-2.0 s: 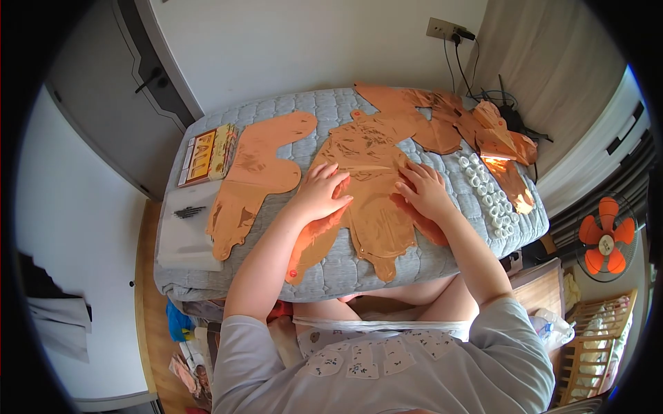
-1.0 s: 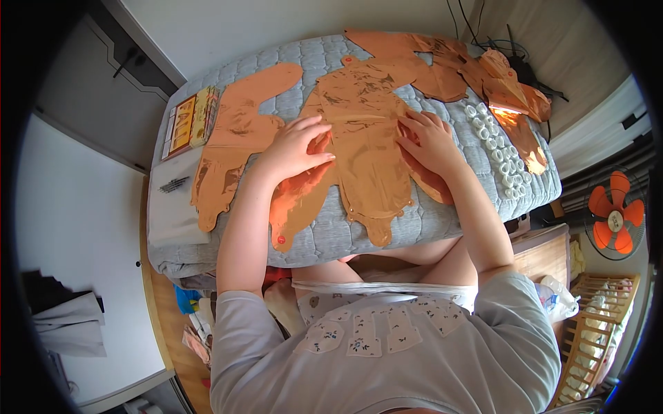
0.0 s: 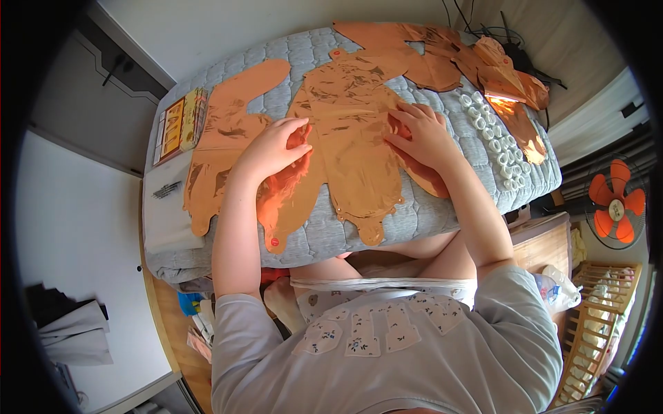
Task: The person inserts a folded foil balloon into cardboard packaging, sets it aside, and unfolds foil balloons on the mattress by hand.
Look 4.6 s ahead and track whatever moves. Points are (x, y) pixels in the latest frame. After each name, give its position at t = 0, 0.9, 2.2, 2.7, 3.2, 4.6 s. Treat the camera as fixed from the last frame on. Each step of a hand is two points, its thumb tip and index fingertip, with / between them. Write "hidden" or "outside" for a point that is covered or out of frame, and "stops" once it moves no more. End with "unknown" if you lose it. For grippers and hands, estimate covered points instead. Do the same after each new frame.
left hand: (310, 148)/(303, 120) (333, 144)/(325, 108) unknown
right hand: (391, 139)/(393, 114) (391, 140)/(395, 114) (397, 63)/(405, 54) (362, 48)/(377, 36) (323, 69)/(331, 50) (376, 111)/(382, 90)

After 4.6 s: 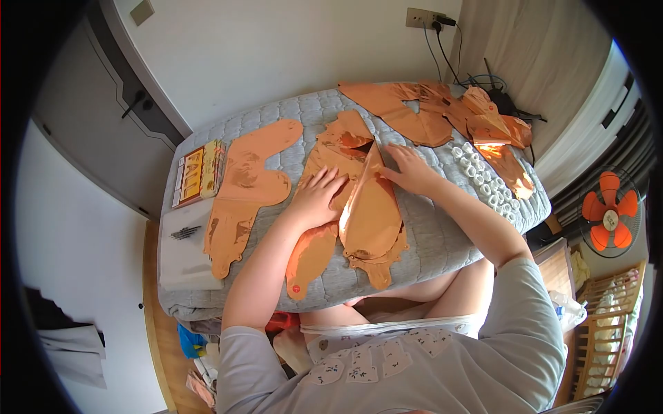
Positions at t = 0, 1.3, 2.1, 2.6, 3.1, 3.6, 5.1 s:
left hand: (336, 212)/(344, 176) (332, 208)/(344, 176) (365, 134)/(365, 123) (370, 132)/(365, 122) (370, 136)/(361, 117) (383, 174)/(382, 173) (331, 254)/(339, 236)
right hand: (381, 169)/(385, 150) (357, 183)/(364, 147) stops

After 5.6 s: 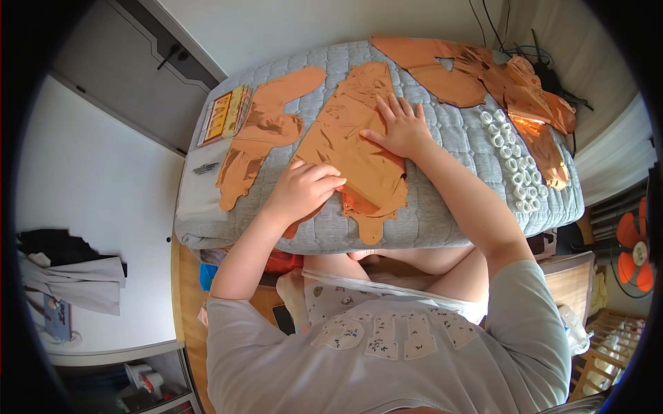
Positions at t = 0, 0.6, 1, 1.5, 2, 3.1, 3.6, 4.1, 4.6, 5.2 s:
copper foil letter balloon: (357, 145) (357, 144) (356, 144) (356, 144) (357, 144) (354, 147) (368, 145) (373, 144) stops
left hand: (331, 189)/(339, 184) (378, 192)/(394, 177) (370, 197)/(370, 167) (374, 201)/(366, 154) (373, 204)/(362, 143) (280, 198)/(275, 197) (393, 173)/(386, 173) (355, 129)/(351, 106) (360, 143)/(357, 109) (361, 150)/(360, 112)

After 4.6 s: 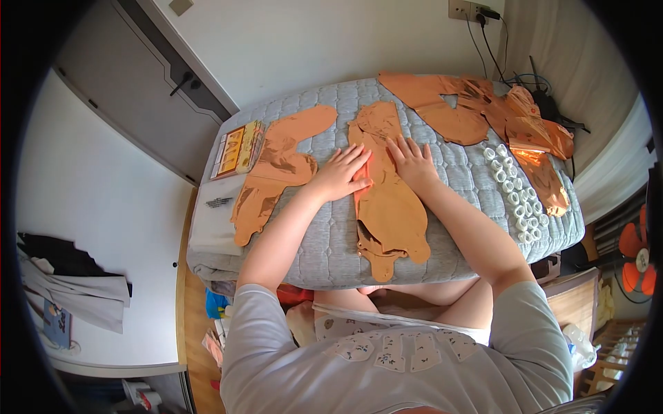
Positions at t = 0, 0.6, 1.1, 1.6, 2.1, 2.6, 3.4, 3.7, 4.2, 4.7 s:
left hand: (371, 185)/(367, 150) (372, 191)/(371, 154) (374, 192)/(373, 154) (373, 192)/(373, 155) (369, 176)/(374, 155) (358, 173)/(360, 140) (355, 173)/(351, 123) (374, 187)/(386, 164) (384, 206)/(387, 168) (384, 216)/(385, 168)
right hand: (397, 164)/(391, 139) (390, 157)/(393, 148) (392, 165)/(393, 148) (367, 228)/(356, 216) (365, 246)/(350, 216) (364, 251)/(348, 215) (365, 253)/(349, 211) (364, 253)/(349, 212) (412, 215)/(402, 195) (406, 220)/(397, 212)

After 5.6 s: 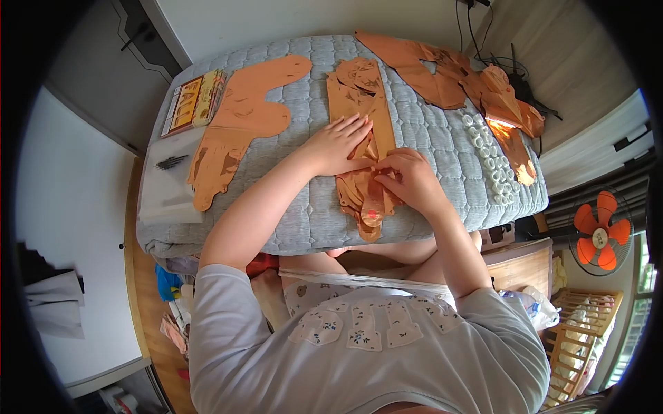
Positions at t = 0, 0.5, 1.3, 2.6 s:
copper foil letter balloon: (364, 143) (363, 142) (364, 143) (367, 177)
left hand: (367, 164)/(368, 121) (366, 169)/(368, 122) (368, 169)/(369, 122) (369, 207)/(377, 162)
right hand: (382, 176)/(383, 167) (378, 184)/(379, 134) (406, 160)/(392, 152) (404, 207)/(392, 193)

